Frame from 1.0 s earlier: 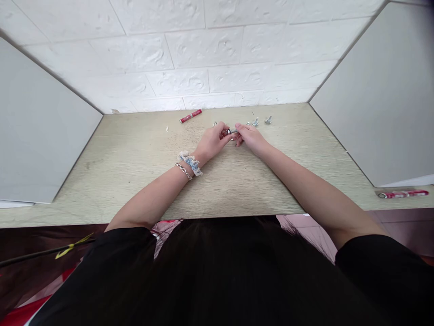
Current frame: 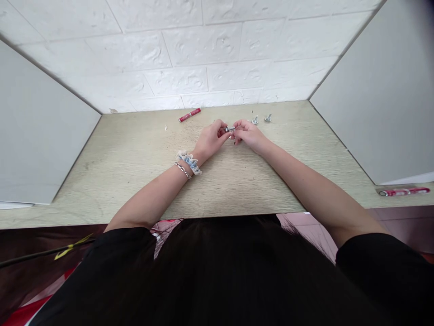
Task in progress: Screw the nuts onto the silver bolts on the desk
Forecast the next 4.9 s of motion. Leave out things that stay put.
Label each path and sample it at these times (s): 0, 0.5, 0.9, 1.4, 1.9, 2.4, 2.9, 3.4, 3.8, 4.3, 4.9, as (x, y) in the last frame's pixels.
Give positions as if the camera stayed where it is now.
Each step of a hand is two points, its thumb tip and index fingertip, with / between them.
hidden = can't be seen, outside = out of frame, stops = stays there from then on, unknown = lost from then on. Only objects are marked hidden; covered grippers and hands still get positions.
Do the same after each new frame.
left hand: (230, 134)/(226, 130) (231, 134)/(227, 130) (231, 135)/(228, 130) (231, 136)/(231, 131) (231, 136)/(234, 131) (232, 138)/(232, 134) (231, 138)/(231, 135) (230, 142)/(231, 140) (230, 137)/(233, 134) (230, 136)/(233, 131) (229, 136)/(232, 136)
right hand: (232, 135)/(233, 129) (233, 137)/(238, 138) (234, 136)/(236, 140) (237, 133)/(228, 133) (235, 133)/(234, 138) (234, 134)/(235, 141) (233, 134)/(233, 141) (231, 137)/(233, 144) (232, 133)/(233, 140) (232, 129)/(231, 135) (230, 129)/(235, 138)

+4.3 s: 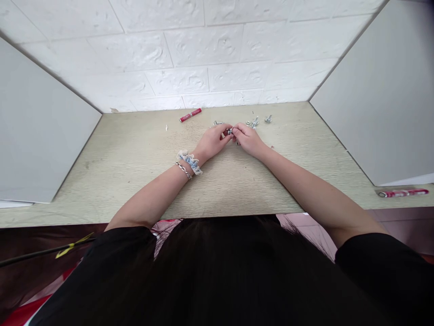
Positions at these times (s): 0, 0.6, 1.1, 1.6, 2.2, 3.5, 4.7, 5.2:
silver bolt with nut: (230, 132) (229, 134) (228, 133) (229, 134) (227, 136) (226, 136) (235, 137) (251, 132)
left hand: (231, 136)/(233, 131) (230, 136)/(232, 136) (230, 137)/(233, 133) (231, 137)/(229, 135) (232, 139)/(231, 138) (232, 137)/(235, 133) (229, 131)/(226, 138) (230, 135)/(225, 142)
right hand: (233, 130)/(232, 136) (231, 130)/(235, 138) (231, 131)/(234, 138) (231, 131)/(233, 139) (229, 133)/(232, 140) (229, 133)/(229, 140) (233, 136)/(235, 140) (250, 109)/(249, 113)

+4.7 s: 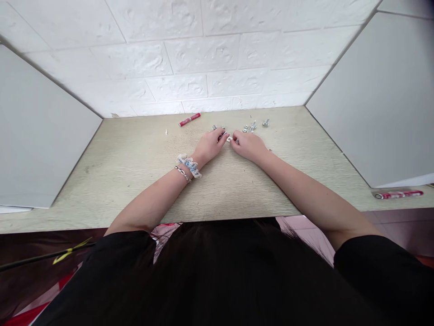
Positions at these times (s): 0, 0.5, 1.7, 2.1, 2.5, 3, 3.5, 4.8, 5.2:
silver bolt with nut: (234, 140) (250, 136) stops
left hand: (228, 135)/(224, 142) (229, 139)/(224, 146) (226, 141)/(227, 146) (226, 142)/(226, 147) (228, 143)/(226, 146) (213, 133)/(214, 128) (216, 131)/(218, 124) (215, 133)/(214, 128) (215, 127)/(212, 129)
right hand: (232, 140)/(233, 143) (248, 114)/(247, 118) unknown

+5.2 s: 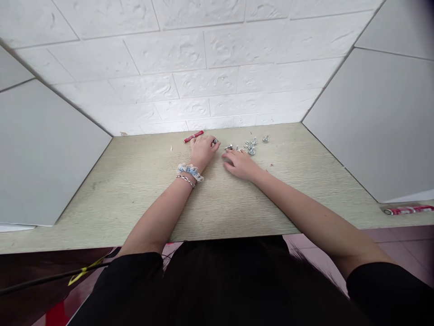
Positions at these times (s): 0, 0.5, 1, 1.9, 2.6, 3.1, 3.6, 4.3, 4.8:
silver bolt: (214, 142) (231, 150) stops
left hand: (218, 143)/(215, 145) (230, 151)/(234, 145) (232, 152)/(239, 141) (234, 154)/(240, 141) (234, 151)/(236, 148) (233, 149)/(236, 145) (232, 146)/(234, 144) (233, 151)/(235, 143) (235, 152)/(236, 147)
right hand: (226, 163)/(222, 158) (233, 143)/(235, 159) (236, 137)/(240, 157) (235, 144)/(241, 155) (235, 143)/(240, 156) (234, 144)/(237, 154) (237, 144)/(238, 152) (234, 144)/(234, 154) (233, 142)/(233, 153)

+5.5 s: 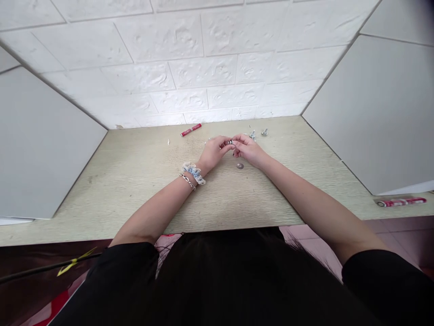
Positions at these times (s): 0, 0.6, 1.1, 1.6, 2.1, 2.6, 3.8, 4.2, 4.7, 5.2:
right hand: (230, 141)/(232, 143) (233, 133)/(231, 147) (232, 140)/(233, 145) (235, 136)/(231, 144) (233, 135)/(231, 146) (231, 138)/(231, 143) (233, 138)/(234, 144) (233, 135)/(232, 143) (234, 131)/(231, 146) (231, 137)/(231, 145)

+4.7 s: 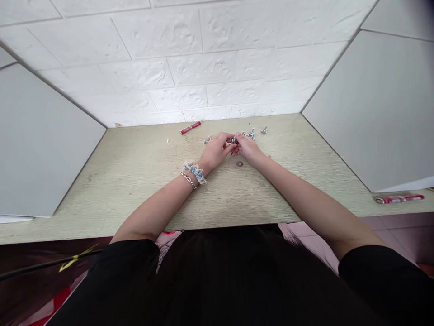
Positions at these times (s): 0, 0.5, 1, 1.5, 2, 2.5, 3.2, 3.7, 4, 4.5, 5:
right hand: (233, 129)/(231, 144) (230, 135)/(231, 143) (233, 133)/(231, 141) (232, 136)/(230, 142) (234, 143)/(232, 138) (233, 136)/(230, 142) (233, 136)/(231, 140) (232, 137)/(229, 142) (234, 144)/(232, 140) (232, 135)/(229, 143) (230, 139)/(229, 141)

